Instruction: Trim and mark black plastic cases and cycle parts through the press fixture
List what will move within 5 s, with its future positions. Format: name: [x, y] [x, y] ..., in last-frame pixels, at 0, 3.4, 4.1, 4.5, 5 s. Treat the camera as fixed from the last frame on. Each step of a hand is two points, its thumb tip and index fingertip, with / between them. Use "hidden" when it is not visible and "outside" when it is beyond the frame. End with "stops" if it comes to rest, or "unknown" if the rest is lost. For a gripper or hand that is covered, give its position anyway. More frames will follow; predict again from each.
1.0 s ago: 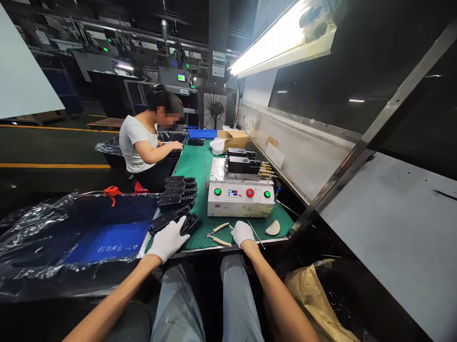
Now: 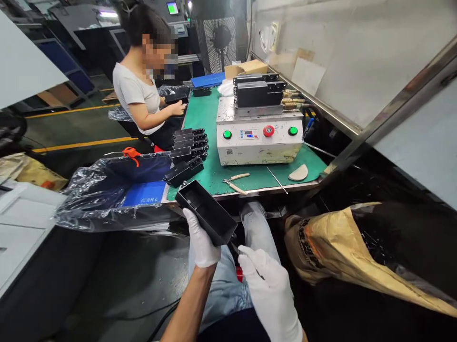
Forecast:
black plastic case: [207, 213] [238, 266] [238, 261] [236, 247] [247, 267]
small trimming knife: [239, 252] [247, 244] [246, 245] [251, 246] [268, 238]
left hand: [183, 209]/[202, 199] [234, 245]/[242, 242] [238, 248]/[239, 244] [245, 257]/[235, 253] [241, 235]/[244, 238]
right hand: [243, 257]/[236, 248] [256, 242]/[246, 245] [256, 241]/[244, 249] [259, 242]/[246, 250] [272, 232]/[266, 248]

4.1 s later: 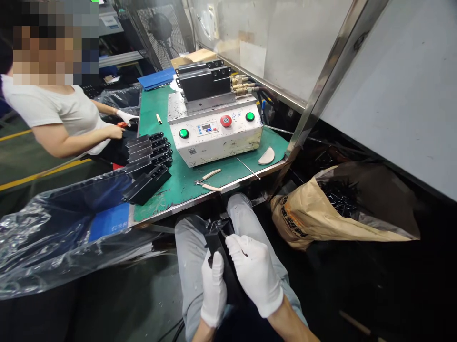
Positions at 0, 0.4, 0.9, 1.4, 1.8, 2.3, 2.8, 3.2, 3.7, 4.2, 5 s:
black plastic case: [221, 261] [217, 248] [233, 263] [235, 267] [235, 268] [233, 262] [230, 247] [231, 242] [212, 225] [190, 208] [175, 190]
black plastic case: [147, 184] [147, 184] [147, 184] [147, 184] [147, 184] [147, 184] [147, 184] [147, 184] [147, 184] [147, 184] [154, 175]
small trimming knife: [230, 240] [236, 240] [249, 227] [239, 221] [239, 221] [238, 237] [232, 260] [234, 261] [247, 253] [231, 271] [242, 192]
left hand: [217, 249]/[221, 243] [226, 256]/[219, 254] [219, 234]/[227, 235] [220, 236]/[241, 238] [221, 237]/[242, 244] [221, 231]/[241, 236] [217, 221]/[236, 226] [217, 217]/[235, 219] [191, 211]/[205, 209] [180, 196]/[185, 194] [159, 180]/[149, 176]
right hand: [232, 237]/[224, 248] [235, 236]/[225, 249] [245, 223]/[245, 239] [235, 219]/[247, 238] [236, 221]/[249, 240] [234, 234]/[246, 247] [230, 258]/[242, 269] [231, 260]/[249, 275] [248, 249]/[252, 274] [232, 268]/[227, 286] [246, 195]/[244, 201]

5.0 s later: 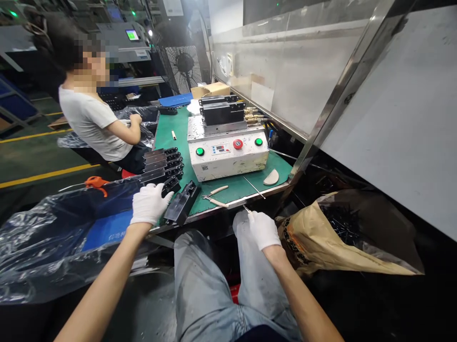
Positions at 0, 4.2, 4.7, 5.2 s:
black plastic case: [167, 187] hidden [209, 269] [216, 268]
small trimming knife: [247, 210] [213, 249] [220, 246] [237, 233]
right hand: [250, 214]/[248, 219] [212, 249]/[207, 263] [219, 245]/[211, 259] [239, 237]/[231, 251]

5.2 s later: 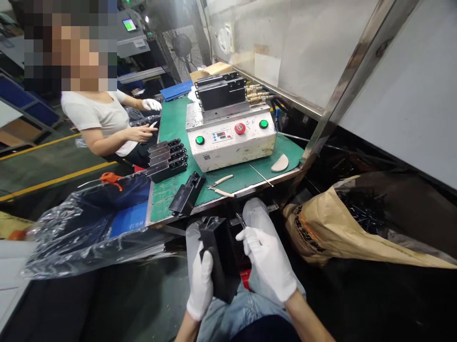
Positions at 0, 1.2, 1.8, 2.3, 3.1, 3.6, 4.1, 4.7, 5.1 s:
black plastic case: [221, 258] [226, 266] [216, 240] [209, 224] [174, 225] [179, 251] [213, 256] [223, 268] [228, 277]
small trimming knife: [242, 223] [232, 235] [232, 270] [219, 282] [256, 246] [230, 173] [241, 170] stops
blue marker pen: hidden hidden hidden hidden hidden [278, 116] [278, 112] [248, 208] [246, 215]
left hand: [210, 247]/[208, 234] [212, 239]/[224, 235] unknown
right hand: [244, 228]/[236, 242] [229, 233]/[241, 247] [228, 267]/[245, 285] [228, 269]/[227, 294] [250, 243]/[246, 242] [234, 169]/[236, 170] [273, 111]/[279, 120] [231, 203]/[238, 217] [232, 208]/[237, 219]

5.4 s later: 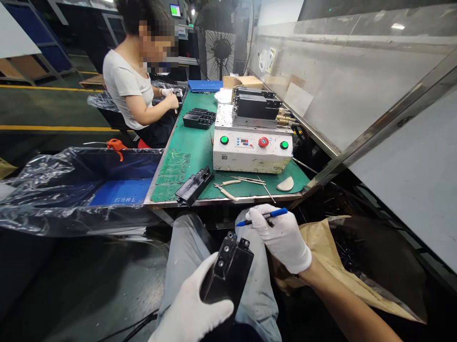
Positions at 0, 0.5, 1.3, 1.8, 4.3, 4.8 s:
black plastic case: [228, 277] [226, 275] [221, 268] [203, 225] hidden hidden
blue marker pen: [262, 217] [255, 235] [249, 253] [228, 306] [247, 223] [251, 222]
left hand: [222, 305]/[227, 256] [222, 304]/[230, 255] [226, 279]/[225, 243] [210, 219]/[204, 208] unknown
right hand: [249, 209]/[248, 221] [239, 227]/[240, 242] [232, 246]/[232, 255] [222, 295]/[208, 283] [237, 215]/[229, 220] [240, 213]/[230, 220]

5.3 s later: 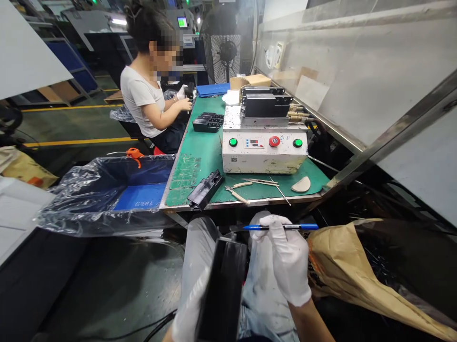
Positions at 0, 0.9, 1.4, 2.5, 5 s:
black plastic case: [205, 190] [205, 190] [199, 207] [183, 207] hidden
black plastic case: [223, 288] [197, 155] [191, 158] stops
blue marker pen: [279, 227] [307, 257] [240, 269] [230, 284] [279, 226]
left hand: [221, 273]/[235, 247] [212, 159]/[206, 157] [203, 195]/[200, 188] [169, 196]/[193, 192] unknown
right hand: [273, 216]/[261, 222] [289, 239]/[284, 241] [227, 256]/[220, 245] [218, 272]/[207, 262] [269, 218]/[256, 225]

